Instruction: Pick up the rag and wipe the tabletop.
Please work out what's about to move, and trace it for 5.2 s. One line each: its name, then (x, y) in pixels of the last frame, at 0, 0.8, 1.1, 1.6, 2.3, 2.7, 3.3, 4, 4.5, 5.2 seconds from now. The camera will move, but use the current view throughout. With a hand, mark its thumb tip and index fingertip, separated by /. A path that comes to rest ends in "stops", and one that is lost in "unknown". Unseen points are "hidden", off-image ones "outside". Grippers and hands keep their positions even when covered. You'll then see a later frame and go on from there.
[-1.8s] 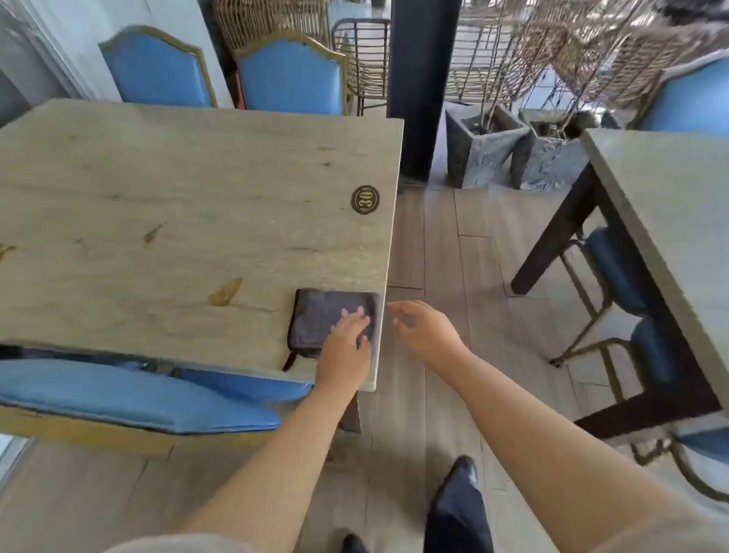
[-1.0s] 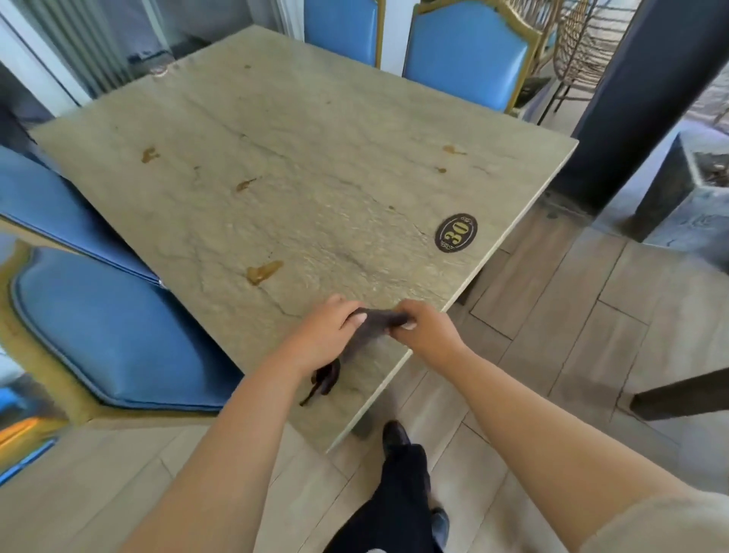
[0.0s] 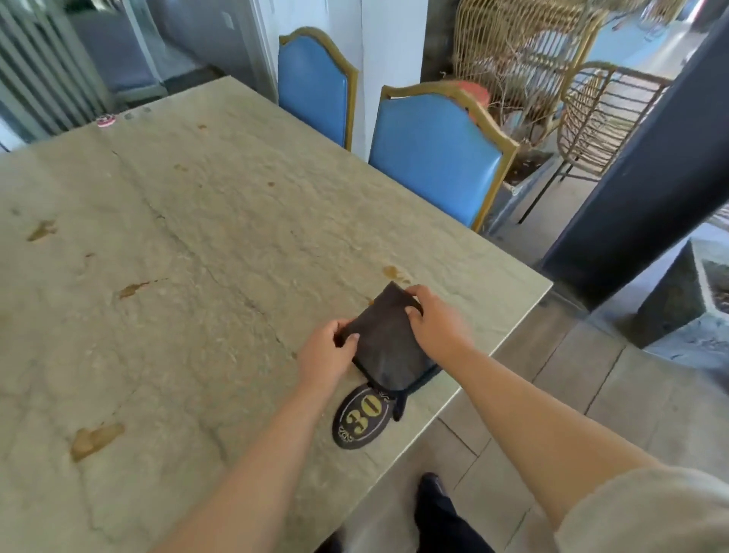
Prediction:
dark gray rag: (390, 344) (307, 359) (305, 303) (281, 305) (359, 349) (410, 366) (434, 312) (335, 227) (296, 225) (329, 262)
left hand: (355, 333)/(352, 324) (247, 373)/(235, 355) (254, 369)/(229, 351) (253, 370)/(221, 353) (295, 360)/(278, 344) (343, 356)/(321, 333) (348, 305)/(327, 284) (340, 296)/(296, 286) (337, 297)/(297, 286) (335, 299)/(297, 287)
right hand: (411, 303)/(408, 286) (312, 385)/(277, 376) (287, 322)/(276, 291) (260, 327)/(250, 295) (361, 374)/(332, 357) (395, 397)/(380, 361) (431, 335)/(408, 312) (320, 239)/(311, 219) (281, 237)/(270, 219) (330, 282)/(304, 270)

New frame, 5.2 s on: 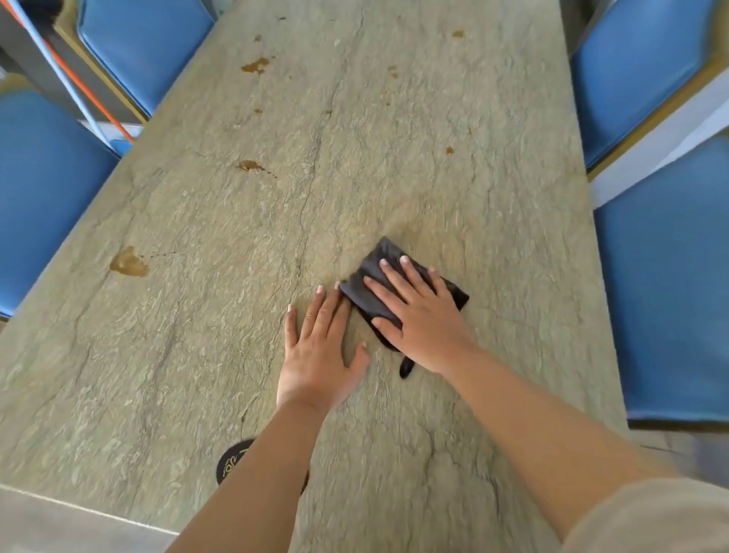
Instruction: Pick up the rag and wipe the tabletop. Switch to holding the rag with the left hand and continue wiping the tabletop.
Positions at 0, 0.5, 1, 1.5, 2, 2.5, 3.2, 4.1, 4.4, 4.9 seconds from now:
dark gray rag: (401, 294) (428, 471) outside (545, 520) (549, 287) (560, 336) (573, 485) (531, 414) (509, 375) (471, 313)
left hand: (362, 340)/(343, 290) (368, 372)/(364, 330) (439, 483)/(429, 423) (438, 455)/(440, 404) (459, 400)/(452, 352) (456, 399)/(421, 351) (648, 512)/(586, 439) (581, 398)/(529, 359) (556, 346)/(506, 319) (515, 286)/(468, 265)
right hand: (376, 317)/(371, 278) (401, 509)/(392, 450) outside/(494, 538) outside/(493, 483) (520, 294)/(522, 257) (539, 353)/(525, 310) (651, 429)/(611, 390) (611, 358)/(562, 320) (566, 306)/(527, 284) (527, 234)/(490, 216)

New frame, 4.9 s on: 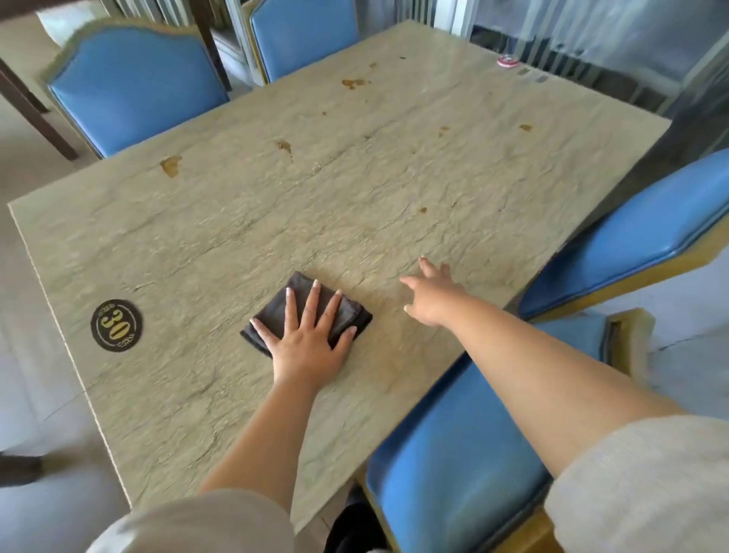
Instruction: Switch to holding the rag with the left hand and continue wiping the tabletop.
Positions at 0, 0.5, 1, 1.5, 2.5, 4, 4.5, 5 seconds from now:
dark gray rag: (305, 320) (372, 285) (399, 253) (425, 236) (433, 194) (450, 316) (492, 282) (540, 217)
left hand: (354, 326)/(338, 290) (413, 293)/(395, 260) (433, 266)/(417, 235) (456, 248)/(447, 217) (463, 192)/(441, 176) (374, 272)/(359, 255) (422, 245)/(384, 245) (472, 207)/(440, 207)
right hand: (413, 303)/(401, 273) (447, 235)/(442, 213) (459, 210)/(449, 198) (469, 216)/(455, 193) (492, 184)/(472, 165) (467, 345)/(429, 341) (511, 309)/(470, 297) (561, 235)/(526, 231)

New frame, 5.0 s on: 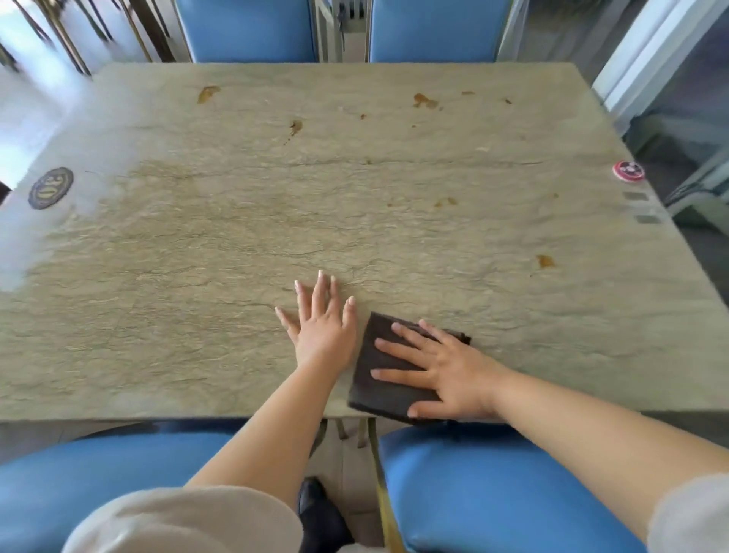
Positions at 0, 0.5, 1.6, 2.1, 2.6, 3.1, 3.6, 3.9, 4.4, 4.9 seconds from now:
dark gray rag: (404, 367) (388, 264) (452, 378) (490, 349) (460, 244) (508, 301) (572, 292) (577, 284) (601, 231) (640, 241)
left hand: (350, 298)/(333, 275) (352, 305)/(326, 271) (369, 301)/(353, 274) (429, 282)/(418, 260) (436, 282)/(413, 255) (437, 282)/(415, 257) (509, 296)/(495, 260) (624, 320)/(599, 275) (630, 261)/(625, 231) (680, 275)/(668, 243)
right hand: (404, 406)/(374, 368) (366, 283)/(358, 250) (455, 424)/(419, 380) (490, 385)/(458, 348) (437, 258)/(432, 226) (488, 323)/(477, 283) (557, 295)/(547, 266) (640, 288)/(633, 270) (663, 279)/(652, 264) (723, 337)/(724, 304)

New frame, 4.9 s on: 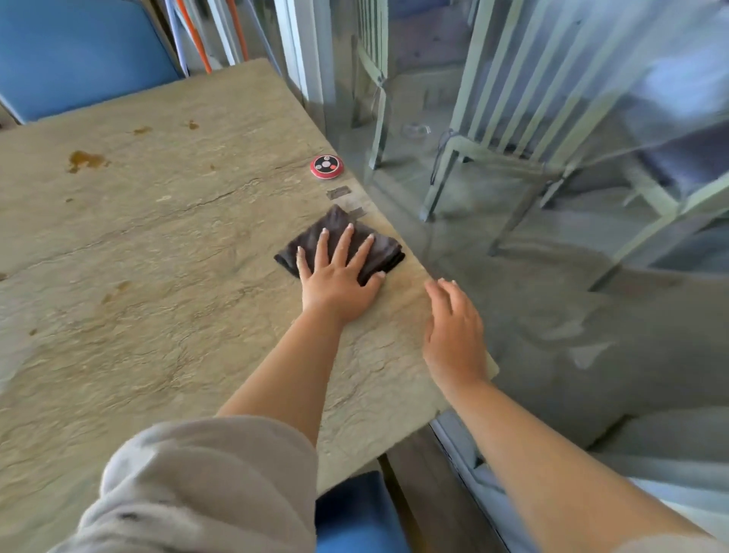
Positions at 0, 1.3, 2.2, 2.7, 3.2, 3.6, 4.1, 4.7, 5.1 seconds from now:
dark gray rag: (338, 249) (422, 337) (257, 487) (222, 436) outside outside outside outside outside
left hand: (383, 271)/(369, 237) (455, 374)/(469, 336) (280, 545)/(301, 482) (53, 538)/(53, 491) outside outside outside outside outside
right hand: (438, 320)/(430, 284) (496, 329)/(482, 309) (308, 405)/(287, 372) (194, 456)/(186, 402) outside outside outside outside outside

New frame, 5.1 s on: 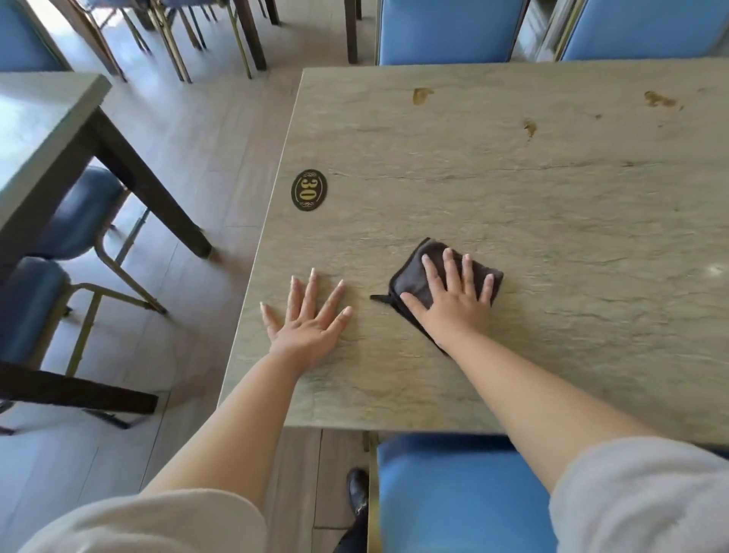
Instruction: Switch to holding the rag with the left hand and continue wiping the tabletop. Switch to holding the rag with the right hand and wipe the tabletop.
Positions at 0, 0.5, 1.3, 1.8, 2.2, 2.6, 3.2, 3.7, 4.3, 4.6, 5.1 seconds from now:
dark gray rag: (444, 292) (418, 291) (323, 379) (363, 306) (386, 225) (360, 180) (398, 154) (401, 155) (328, 128) (345, 105) (348, 70)
left hand: (351, 311)/(344, 282) (350, 308)/(331, 277) (308, 312)/(320, 287) (297, 246)/(314, 254) (328, 184)/(345, 172) (332, 153)/(347, 149) (371, 127)/(389, 119) (402, 167)/(435, 156) (318, 142)/(349, 139) (345, 124)/(372, 109) (341, 83)/(368, 78)
right hand: (404, 292)/(427, 256) (381, 284)/(411, 255) (277, 367)/(332, 349) (331, 279)/(380, 278) (360, 214)/(397, 203) (331, 175)/(362, 161) (377, 140)/(412, 138) (396, 191)/(422, 185) (360, 173)/(383, 169) (343, 162)/(365, 159) (355, 128)/(371, 137)

